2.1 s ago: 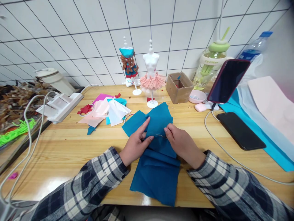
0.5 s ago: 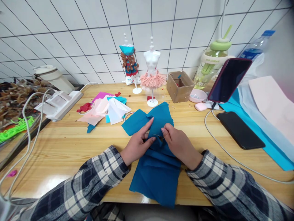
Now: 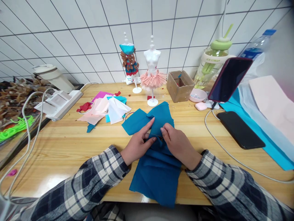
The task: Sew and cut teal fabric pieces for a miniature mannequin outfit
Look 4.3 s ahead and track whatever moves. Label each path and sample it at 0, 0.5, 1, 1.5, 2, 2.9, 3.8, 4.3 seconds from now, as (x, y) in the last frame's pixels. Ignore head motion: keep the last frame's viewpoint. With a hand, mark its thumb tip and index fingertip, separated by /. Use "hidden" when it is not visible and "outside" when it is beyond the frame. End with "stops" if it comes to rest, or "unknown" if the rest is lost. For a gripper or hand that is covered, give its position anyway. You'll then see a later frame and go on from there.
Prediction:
small metal thread snips: (159, 137) (159, 136) (159, 137) (160, 136) (159, 136) (158, 137) (159, 137) (165, 135)
left hand: (156, 138)/(153, 119) (156, 139)/(153, 120) (156, 139)/(154, 120) (156, 138)/(152, 119) (156, 138)/(153, 120) (156, 140)/(154, 121) (156, 140)/(155, 121) (152, 133)/(146, 115)
right hand: (162, 129)/(165, 135) (161, 129)/(164, 135) (160, 129)/(164, 136) (162, 129)/(166, 135) (162, 129)/(166, 135) (161, 130)/(164, 135) (161, 129)/(163, 135) (168, 124)/(170, 130)

